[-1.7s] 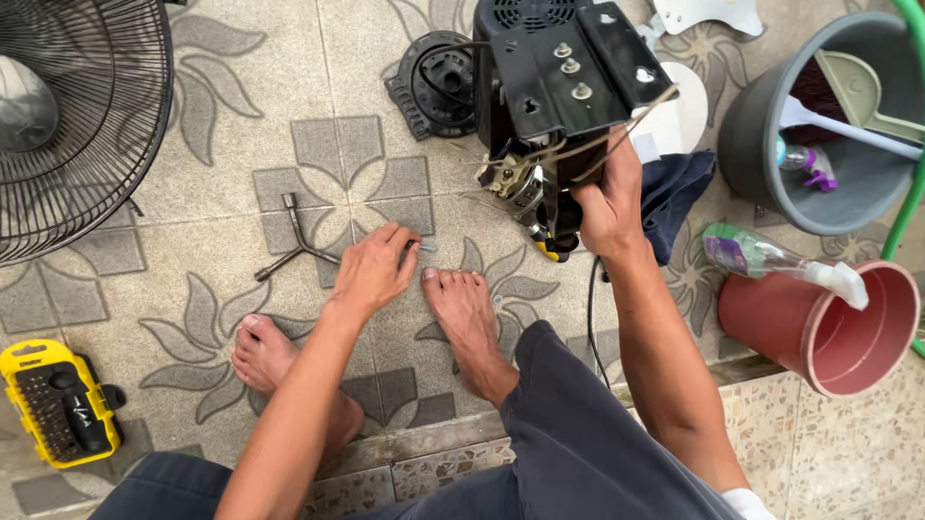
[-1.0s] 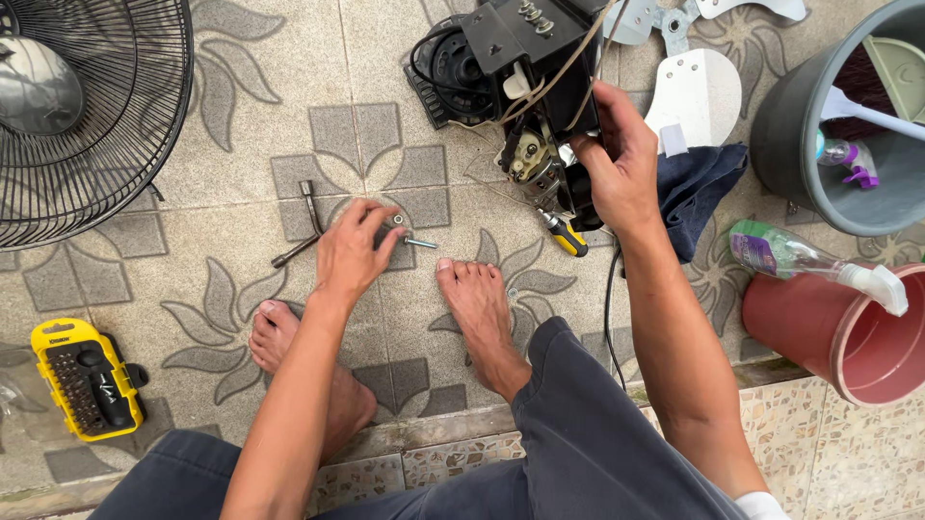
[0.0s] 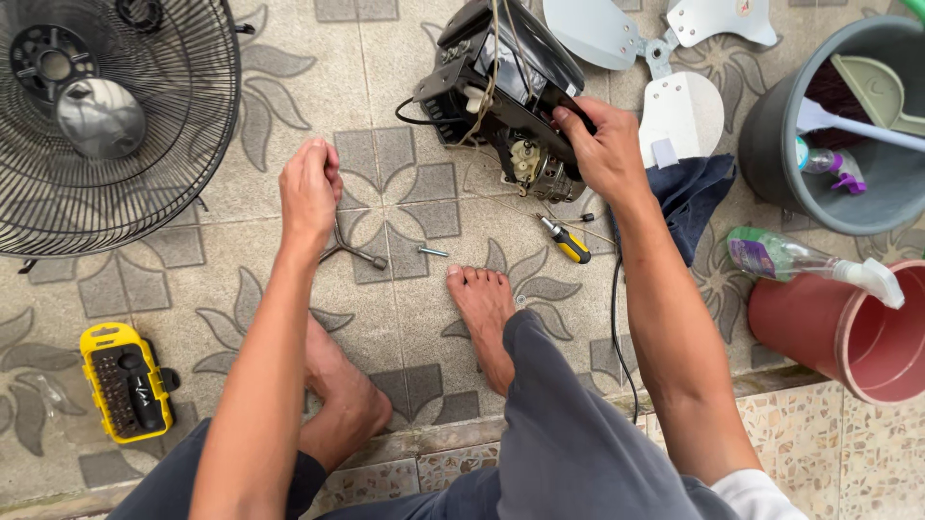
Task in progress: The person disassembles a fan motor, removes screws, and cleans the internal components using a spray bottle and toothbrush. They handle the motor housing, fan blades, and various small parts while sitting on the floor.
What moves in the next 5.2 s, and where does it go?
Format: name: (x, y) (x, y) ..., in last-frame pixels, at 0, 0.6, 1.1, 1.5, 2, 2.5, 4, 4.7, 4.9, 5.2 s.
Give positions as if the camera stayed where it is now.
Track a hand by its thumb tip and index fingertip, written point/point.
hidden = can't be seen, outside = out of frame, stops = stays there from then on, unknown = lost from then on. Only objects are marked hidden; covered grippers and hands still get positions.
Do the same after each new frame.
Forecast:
black metal mounting bracket with pull cords: (488, 94) (451, 74) stops
silver bolt: (432, 251) (432, 251) (432, 251) (432, 251) (432, 251) (432, 251) (400, 240) (424, 246) (428, 272) (391, 244)
small silver nut: hidden hidden hidden hidden hidden hidden (432, 238) (429, 246) (428, 282) (422, 289)
left hand: (317, 147)/(334, 175) (229, 165)/(217, 184) (371, 229)/(348, 229) (375, 224)/(356, 233) (391, 237)/(399, 234) (389, 254)/(397, 244) (394, 245)/(391, 234) (427, 252)/(424, 243) (426, 272)/(437, 261) (382, 263)/(409, 264)
right hand: (561, 114)/(562, 119) (590, 209)/(588, 209) (464, 363)/(459, 356) (492, 386)/(484, 374) (501, 308)/(499, 291) (500, 304)/(507, 300) (435, 240)/(430, 233) (438, 251)/(428, 242) (455, 306)/(437, 291) (449, 261)/(451, 251)

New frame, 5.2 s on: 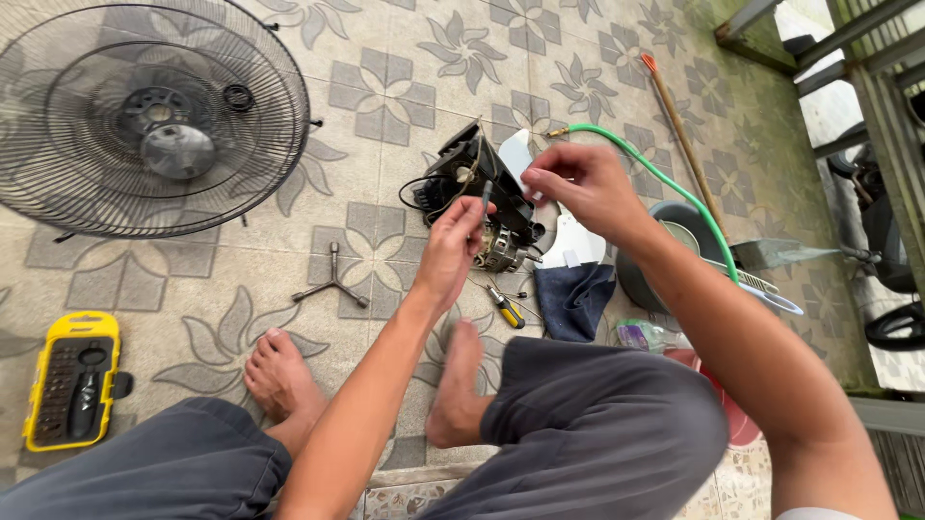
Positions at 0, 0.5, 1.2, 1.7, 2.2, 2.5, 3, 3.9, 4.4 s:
silver bolt: (486, 194) (462, 178) (500, 200) (503, 207) (494, 215) (494, 227) (494, 221) (486, 221) (482, 219)
small silver nut: (502, 211) (504, 204) (507, 193) (507, 206) (498, 214) (497, 226) (496, 220) (488, 220) (485, 218)
left hand: (478, 205)/(489, 211) (450, 183)/(472, 183) (485, 207)/(487, 204) (490, 210)/(493, 208) (474, 214)/(481, 222) (474, 223)/(481, 231) (476, 220)/(480, 222) (471, 222)/(474, 222) (467, 221)/(468, 221)
right hand: (530, 177)/(526, 180) (453, 219)/(461, 205) (515, 199)/(521, 189) (515, 208)/(521, 198) (507, 217)/(504, 200) (502, 221)/(510, 216) (500, 206)/(513, 228) (488, 205)/(502, 223) (487, 207)/(509, 234)

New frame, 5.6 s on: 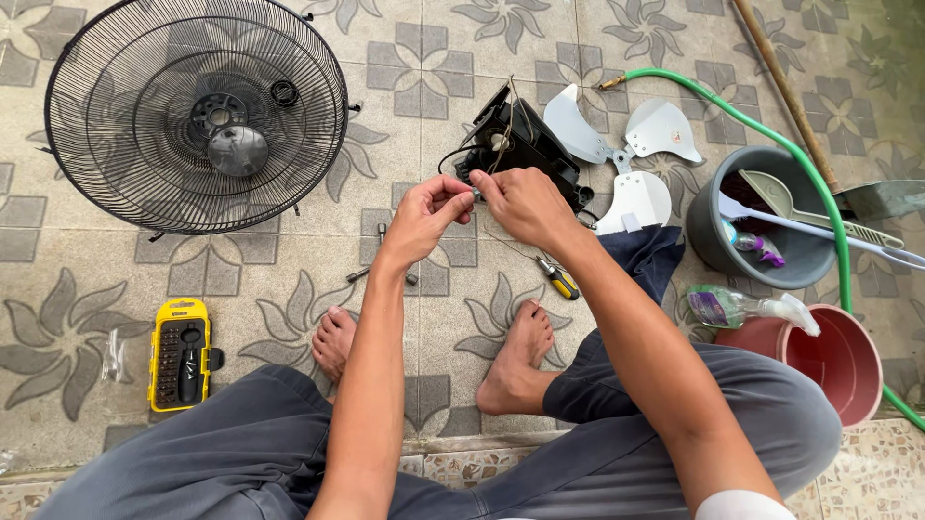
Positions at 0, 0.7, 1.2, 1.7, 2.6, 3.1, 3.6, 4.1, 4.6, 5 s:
metal fan motor with gearbox and capacitor: (575, 202) (575, 202) (575, 202) (575, 202) (575, 202) (575, 202) (575, 202) (575, 202) (575, 202) (551, 211)
black metal mounting bracket with pull cords: (502, 133) (502, 133) (502, 133) (502, 133) (502, 133) (502, 133) (502, 133) (502, 133) (502, 133) (509, 164)
Y-shaped socket wrench: (373, 266) (373, 266) (373, 266) (373, 266) (388, 281) (307, 352) (240, 384) (254, 392) stops
yellow and black screwdriver: (559, 280) (559, 280) (559, 280) (559, 280) (559, 280) (559, 280) (540, 296) (330, 355) (282, 387) (322, 407)
left hand: (470, 196)/(472, 196) (470, 193)/(473, 191) (478, 178)/(488, 172) (181, 310)/(176, 310) (250, 326)/(245, 318) (294, 349)/(301, 333) (257, 384)/(246, 366) (316, 331)/(315, 330) (296, 394)/(272, 367) (350, 308)/(333, 290)
right hand: (473, 178)/(490, 196) (480, 168)/(495, 190) (485, 166)/(481, 173) (365, 252)/(386, 251) (393, 290)/(395, 278) (460, 293)/(472, 283) (536, 304)/(548, 293) (343, 367)/(335, 338) (584, 233)/(595, 223) (553, 213)/(561, 174)

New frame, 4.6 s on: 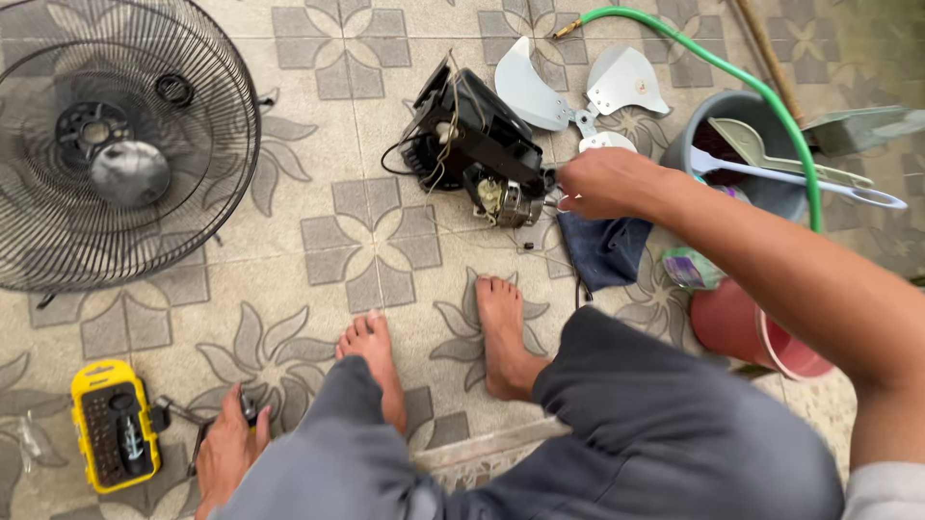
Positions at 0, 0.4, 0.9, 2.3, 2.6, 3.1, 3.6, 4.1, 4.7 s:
black cylindrical motor housing: (494, 121) (503, 86) (520, 80) (471, 124) (471, 124) (417, 152) stops
black metal mounting bracket with pull cords: (455, 127) (476, 114) (494, 96) (447, 147) (444, 146) (380, 182) (333, 205) (347, 227) (363, 260)
yellow and black screwdriver: (249, 410) (313, 391) stops
small perforated metal plate: hidden hidden hidden hidden hidden hidden (472, 199) (470, 216) (467, 236)
left hand: (266, 413)/(233, 389) (305, 330)/(281, 308) (487, 97)/(465, 52) (429, 148)/(397, 120) (428, 136)/(404, 105) (364, 170)/(345, 142) (304, 194)/(309, 173) (313, 211)/(332, 203) (320, 243)/(330, 264)
right hand: (564, 212)/(576, 198) (526, 186)/(534, 132) (529, 172)/(543, 144) (538, 188)/(552, 157) (544, 193)/(549, 162) (565, 185)/(575, 161) (516, 223)/(520, 207) (475, 241)/(464, 217) (469, 244)/(467, 247)

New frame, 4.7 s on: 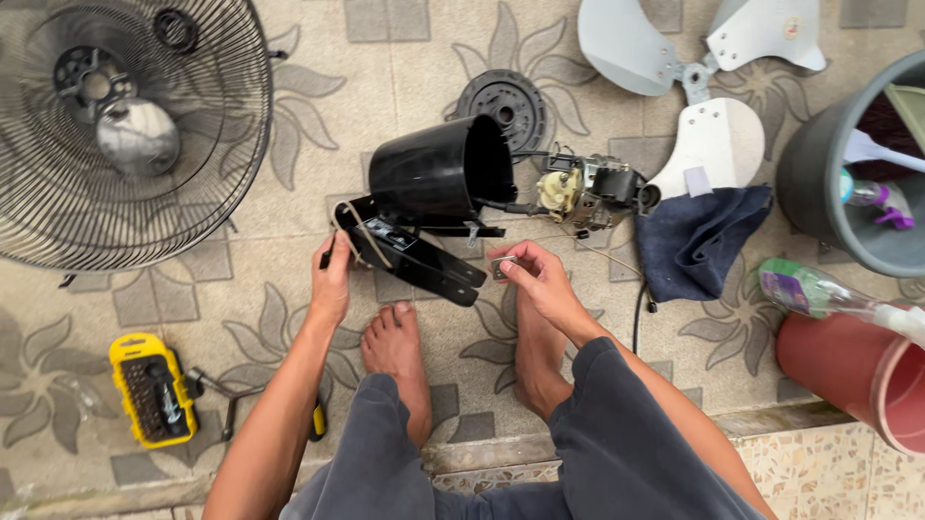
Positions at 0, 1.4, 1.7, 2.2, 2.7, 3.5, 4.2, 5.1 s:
metal fan motor with gearbox and capacitor: (587, 192) (587, 192) (587, 192) (587, 192) (587, 192) (582, 175) (578, 173) (596, 171)
black metal mounting bracket with pull cords: (390, 248) (364, 251) (376, 261) (381, 259) (509, 219) stops
small perforated metal plate: (502, 266) (493, 268) (528, 266) (588, 243) hidden hidden hidden hidden
left hand: (341, 234)/(354, 254) (351, 282)/(389, 274) (357, 290)/(397, 309) (339, 284)/(333, 287) (666, 235)/(684, 167) (653, 193)/(640, 154) (659, 178)/(651, 137) (641, 172)/(640, 165)
right hand: (507, 264)/(505, 266) (492, 272)/(493, 268) (529, 266)/(527, 259) (592, 198)/(556, 203) (596, 209)/(584, 204) (606, 206)/(595, 211) (619, 217)/(601, 228) (618, 227)/(598, 232)

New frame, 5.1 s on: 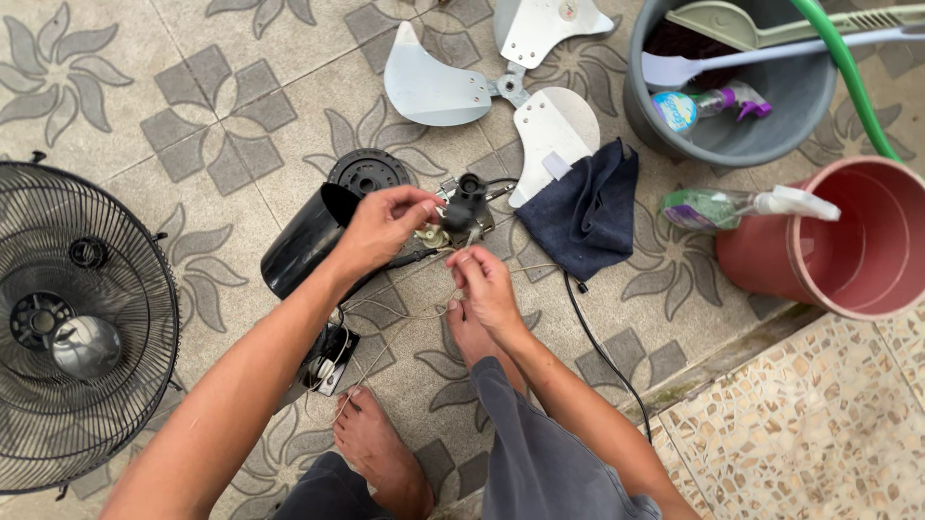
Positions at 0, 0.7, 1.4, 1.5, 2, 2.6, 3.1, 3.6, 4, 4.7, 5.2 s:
small perforated metal plate: hidden (520, 192) (511, 188) (512, 189) (513, 191) (534, 189) (505, 200) (503, 200) (515, 194) (485, 213) (524, 205)
left hand: (436, 209)/(442, 201) (452, 222)/(453, 215) (453, 222)/(446, 216) (454, 223)/(446, 217) (460, 219)/(458, 220) (458, 225)/(455, 216) (447, 217)/(453, 222) (449, 219)/(457, 226) (438, 217)/(447, 217) (390, 222)/(412, 217) (337, 156)/(338, 149)
right hand: (459, 255)/(448, 265) (491, 211)/(486, 218) (482, 209)/(479, 217) (483, 209)/(482, 217) (485, 211)/(482, 219) (510, 207)/(497, 215) (478, 218)/(473, 221) (476, 219)/(473, 222) (489, 215)/(480, 219) (461, 235)/(454, 238) (499, 229)/(493, 230)

